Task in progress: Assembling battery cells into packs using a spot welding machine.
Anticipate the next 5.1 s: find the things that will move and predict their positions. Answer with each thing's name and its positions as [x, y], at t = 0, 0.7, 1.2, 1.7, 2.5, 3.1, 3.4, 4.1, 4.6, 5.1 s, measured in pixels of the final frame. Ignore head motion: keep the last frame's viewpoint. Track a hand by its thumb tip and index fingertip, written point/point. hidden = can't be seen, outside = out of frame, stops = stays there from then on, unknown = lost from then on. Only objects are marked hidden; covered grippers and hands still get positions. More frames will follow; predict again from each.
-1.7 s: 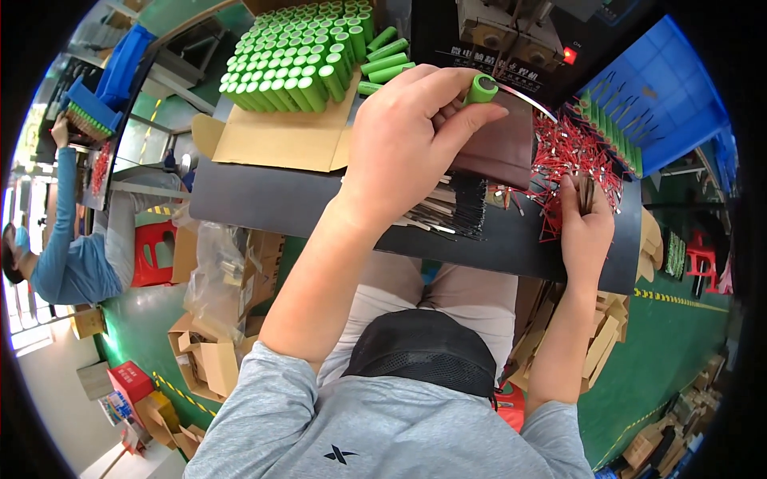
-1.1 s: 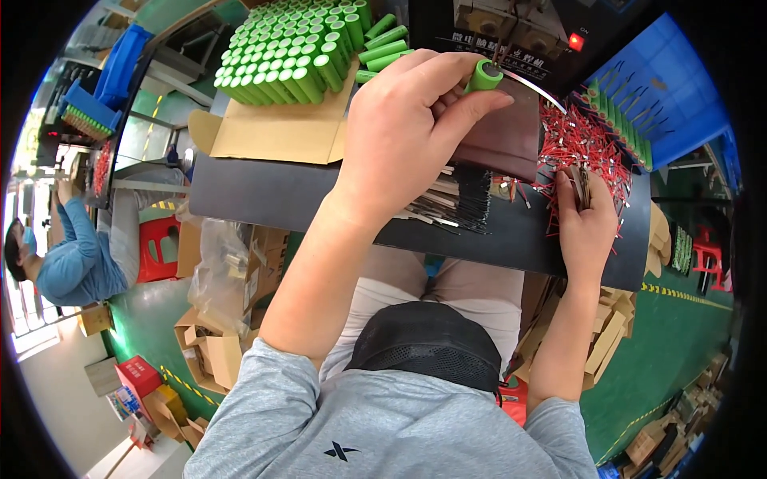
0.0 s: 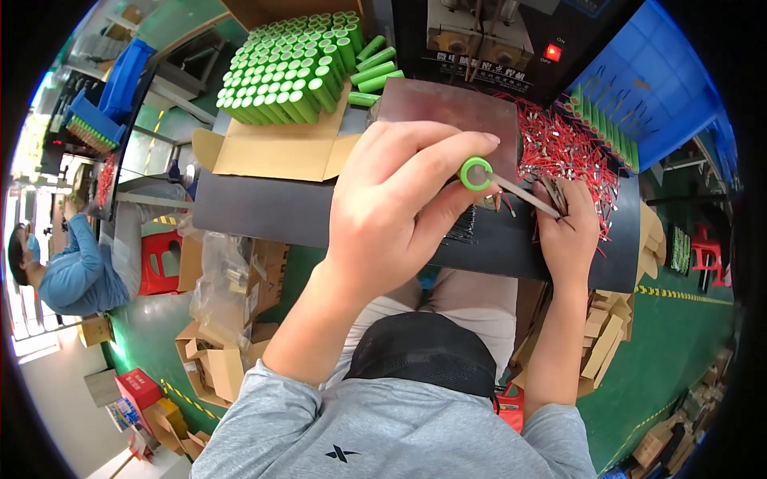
green battery cell: [476, 175] [402, 146] [445, 98] [460, 97] [466, 94] [466, 95] [466, 95] [463, 95] [465, 94] [469, 139]
bundle of metal strips: [555, 195] [570, 201] [593, 207] [589, 132] [561, 112] [563, 112] [561, 112] [559, 114] [567, 115] [582, 166]
short red wire with tab: hidden hidden hidden [492, 90] [478, 84] [477, 85] [477, 84] [474, 85] [480, 86] [491, 130]
left hand: [468, 180]/[478, 141] [426, 151]/[401, 112] [460, 118]/[448, 94] [458, 123]/[463, 92] [468, 123]/[460, 86] [467, 122]/[459, 87] [460, 119]/[458, 88] [454, 117]/[456, 89] [459, 118]/[459, 90] [466, 165]/[470, 131]
right hand: [543, 187]/[553, 185] [555, 187]/[556, 182] [565, 184]/[564, 174] [530, 104]/[519, 95] [491, 91]/[486, 88] [490, 90]/[489, 83] [492, 90]/[488, 86] [490, 94]/[485, 90] [499, 91]/[491, 86] [508, 135]/[501, 131]

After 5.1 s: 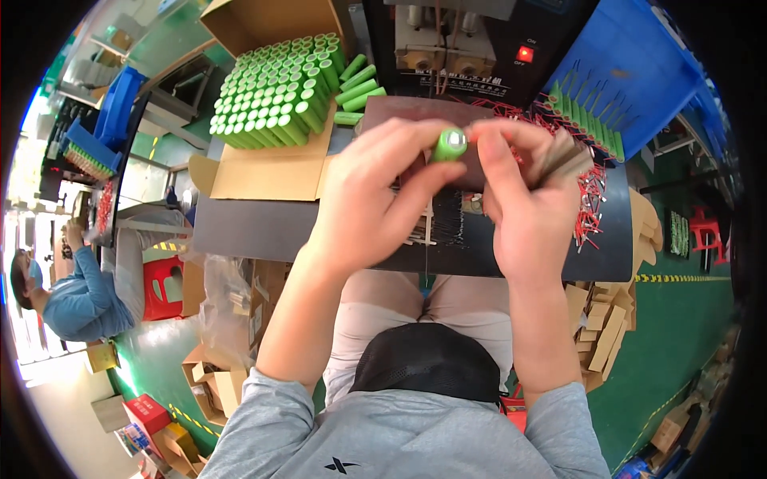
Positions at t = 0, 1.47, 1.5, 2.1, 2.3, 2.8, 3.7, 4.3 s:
green battery cell: [449, 146] [441, 96] [440, 97] [442, 100] [449, 98] [443, 117] [476, 295] [592, 121]
bundle of metal strips: [561, 160] [540, 101] [539, 101] [545, 106] [547, 108] [554, 131] [566, 294] [613, 145]
short red wire with tab: [469, 135] [458, 86] [457, 87] [463, 87] [465, 87] [461, 110] [522, 289] hidden
left hand: [449, 172]/[449, 138] [444, 120]/[432, 97] [444, 120]/[433, 97] [441, 120]/[436, 99] [441, 118]/[437, 97] [439, 146]/[438, 114] [473, 311]/[490, 288] [469, 347]/[475, 328]
right hand: [485, 139]/[479, 135] [474, 88]/[465, 84] [473, 88]/[465, 83] [481, 91]/[470, 85] [482, 92]/[471, 84] [483, 113]/[476, 105] [500, 303]/[503, 274] [594, 136]/[606, 134]

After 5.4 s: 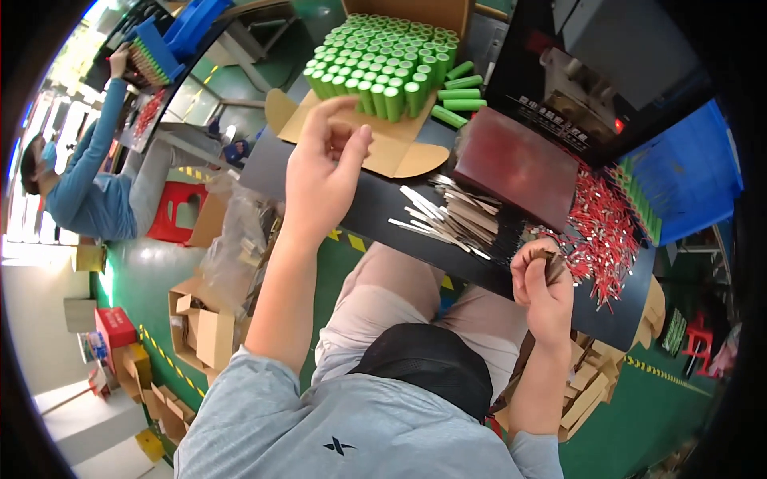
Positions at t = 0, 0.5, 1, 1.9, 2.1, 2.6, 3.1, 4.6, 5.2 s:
green battery cell: hidden [373, 106] [382, 110] [542, 138] [544, 138] [540, 139] [538, 137] [527, 133] [534, 137]
bundle of metal strips: [550, 266] [555, 273] [562, 275] [613, 152] [613, 150] [608, 152] [617, 161] [567, 256] [592, 257]
metal strip with black wire: hidden hidden [536, 252] [556, 132] [555, 132] [553, 134] [561, 144] [503, 193] [506, 194]
left hand: [368, 133]/[360, 108] [385, 128]/[376, 102] [393, 119]/[380, 104] [529, 154]/[532, 130] [541, 162]/[539, 128] [540, 161]/[536, 129] [534, 158]/[533, 128] [530, 157]/[531, 133] [533, 157]/[536, 137]
right hand: [533, 263]/[517, 259] [513, 265]/[515, 264] [518, 257]/[515, 261] [571, 138]/[565, 151] [571, 135]/[564, 150] [567, 137]/[559, 149] [585, 146]/[571, 156] [559, 250]/[570, 249] [582, 246]/[589, 243]

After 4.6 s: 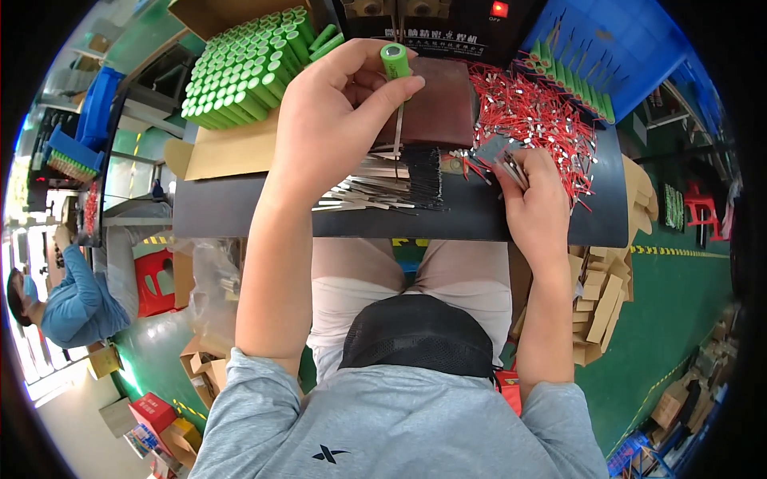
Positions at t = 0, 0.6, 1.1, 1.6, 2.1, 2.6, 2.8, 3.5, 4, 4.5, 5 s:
green battery cell: [395, 62] [405, 63] [409, 62] [415, 59] [415, 58] [417, 60] [414, 58] [415, 61] [437, 102] [568, 102] hidden
bundle of metal strips: [514, 171] [543, 162] [534, 158] [570, 140] [514, 54] [516, 58] [519, 55] [515, 57] [547, 110] [631, 145] [570, 86]
metal strip with black wire: [398, 134] [402, 134] [403, 132] [416, 131] [405, 135] [406, 137] [403, 136] [403, 138] [419, 189] hidden hidden
short red wire with tab: hidden hidden hidden hidden [428, 49] [428, 49] [428, 48] [441, 72] [451, 92] hidden hidden
left hand: [408, 84]/[403, 61] [411, 83]/[409, 61] [417, 83]/[414, 63] [427, 83]/[408, 60] [413, 79]/[409, 59] [423, 83]/[407, 60] [427, 82]/[406, 58] [411, 81]/[404, 56] [436, 132]/[435, 100] [427, 217]/[442, 220] [440, 223]/[447, 217]
right hand: [503, 169]/[516, 163] [527, 154]/[535, 148] [521, 154]/[512, 134] [518, 128]/[518, 123] [442, 51]/[439, 41] [440, 54]/[439, 46] [441, 52]/[440, 44] [440, 55]/[440, 48] [467, 100]/[458, 77] [580, 124]/[587, 114] [558, 80]/[568, 76]

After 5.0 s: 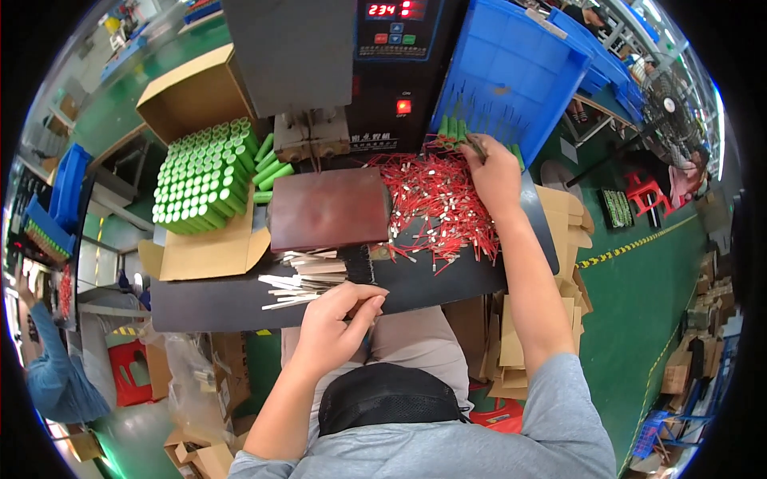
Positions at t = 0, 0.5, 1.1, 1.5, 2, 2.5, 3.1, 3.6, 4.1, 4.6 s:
green battery cell: hidden hidden hidden [214, 229] [300, 189] [330, 174] [329, 176] [329, 175] [295, 211] [315, 177]
bundle of metal strips: [476, 147] [472, 239] [435, 258] [435, 270] [439, 231] [382, 141] [383, 142] [382, 144] [437, 242] [430, 247]
metal strip with black wire: hidden hidden hidden hidden [383, 220] [335, 168] [333, 168] [331, 167] [335, 204] [332, 231]
left hand: [376, 300]/[381, 294] [387, 302]/[391, 290] [223, 229]/[202, 206] [223, 229]/[210, 222] [307, 195]/[296, 178] [326, 194]/[321, 171] [331, 196]/[320, 174] [329, 197]/[319, 174] [308, 215]/[303, 191] [321, 190]/[316, 169]
right hand: [464, 146]/[473, 139] [456, 229]/[434, 225] [391, 261]/[383, 263] [387, 270]/[378, 261] [391, 227]/[379, 244] [345, 161]/[350, 187] [343, 161]/[349, 188] [343, 163]/[347, 189] [424, 248]/[428, 232] [422, 253]/[428, 238]

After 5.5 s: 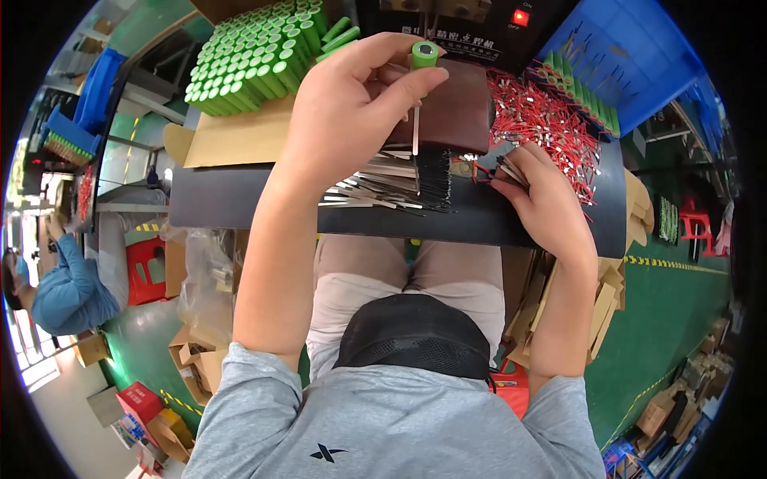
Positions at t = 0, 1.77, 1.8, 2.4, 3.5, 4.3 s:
green battery cell: [423, 57] [434, 53] [432, 54] [442, 82] hidden hidden
bundle of metal strips: [513, 171] [533, 70] [533, 70] [553, 96] [587, 107] [510, 198]
metal strip with black wire: [416, 129] [420, 134] [419, 135] [417, 162] hidden hidden
short red wire with tab: hidden [447, 45] [445, 45] [462, 73] hidden hidden
left hand: [430, 78]/[431, 56] [437, 79]/[428, 53] [437, 79]/[428, 52] [444, 109]/[438, 82] [455, 219]/[460, 213] [267, 108]/[236, 75]
right hand: [505, 182]/[511, 167] [458, 46]/[453, 47] [458, 48]/[452, 49] [479, 84]/[469, 78] [578, 99]/[587, 96] [473, 185]/[468, 197]

